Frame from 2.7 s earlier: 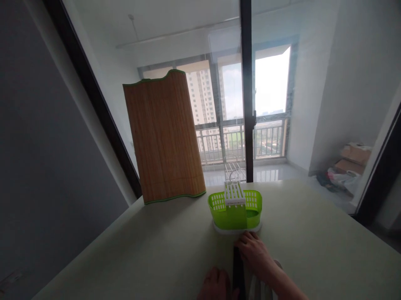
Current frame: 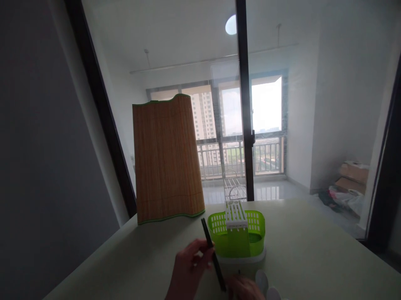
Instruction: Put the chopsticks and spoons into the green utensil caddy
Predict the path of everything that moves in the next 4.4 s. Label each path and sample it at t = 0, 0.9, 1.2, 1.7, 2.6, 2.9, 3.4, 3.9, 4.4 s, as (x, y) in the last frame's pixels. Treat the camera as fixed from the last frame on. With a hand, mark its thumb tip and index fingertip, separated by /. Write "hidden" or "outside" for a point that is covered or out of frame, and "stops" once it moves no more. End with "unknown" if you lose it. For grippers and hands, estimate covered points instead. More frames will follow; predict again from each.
pair of black chopsticks: (214, 254) (224, 216) stops
pair of black chopsticks: outside outside outside outside (209, 279) (227, 273) (230, 282) (209, 203) (221, 216)
left hand: (213, 249)/(214, 248) (224, 208)/(224, 203) (218, 229)/(218, 221) outside (201, 286)/(207, 284) (226, 273)/(230, 266) (230, 277)/(233, 276) (211, 196)/(210, 194) (223, 206)/(223, 206)
right hand: (226, 294)/(225, 287) (239, 273)/(236, 280) (243, 269)/(238, 267) (252, 260)/(246, 255) (238, 287)/(232, 285) outside/(227, 299) outside (238, 283)/(236, 289) (238, 279)/(236, 286)

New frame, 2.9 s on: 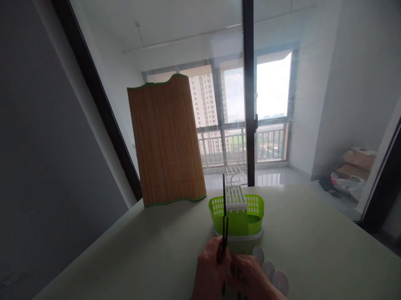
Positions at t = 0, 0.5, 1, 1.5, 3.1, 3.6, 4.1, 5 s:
pair of black chopsticks: (224, 248) (227, 257) (209, 187) (221, 200) stops
pair of black chopsticks: hidden hidden hidden hidden hidden (226, 242) (221, 232) (220, 201)
left hand: (225, 248)/(228, 242) (228, 251)/(231, 251) (210, 181)/(210, 179) (223, 190)/(223, 190) unknown
right hand: (228, 277)/(226, 269) (231, 274)/(225, 273) (235, 257)/(234, 261) (236, 253)/(234, 258) (240, 251)/(236, 253) (227, 264)/(229, 266) unknown

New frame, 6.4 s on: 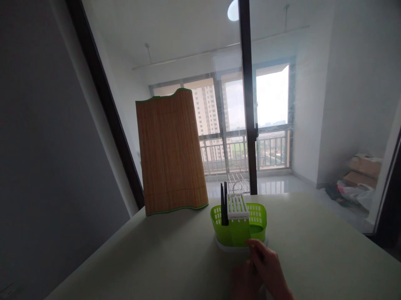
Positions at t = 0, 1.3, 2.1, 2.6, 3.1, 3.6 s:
white spoon: hidden (209, 198) (218, 212) stops
left hand: (259, 266)/(262, 271) (202, 188)/(200, 192) (223, 226)/(224, 226) unknown
right hand: (252, 248)/(247, 245) (253, 247)/(249, 245) (258, 242)/(255, 238) (264, 238)/(262, 234) (260, 241)/(258, 237) (240, 272)/(236, 274)

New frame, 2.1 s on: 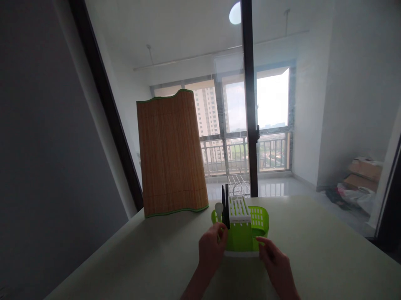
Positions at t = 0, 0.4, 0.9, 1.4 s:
right hand: (260, 247)/(257, 242) (267, 243)/(264, 238) (263, 245)/(260, 240) (242, 278)/(238, 280)

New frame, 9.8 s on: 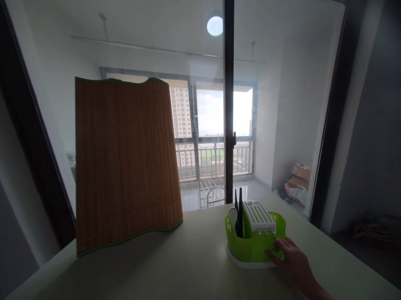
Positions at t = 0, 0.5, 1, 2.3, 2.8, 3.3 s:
green utensil caddy: (256, 239) (237, 278) (235, 282) (237, 284) stops
white spoon: (233, 222) (233, 222) (233, 222) outside outside outside
white spoon: (232, 221) (232, 221) (232, 221) outside outside outside
white spoon: (232, 220) (232, 220) (232, 220) outside outside outside
right hand: (269, 251)/(275, 250) (254, 293)/(261, 289) (253, 299)/(259, 294) outside/(257, 284) unknown

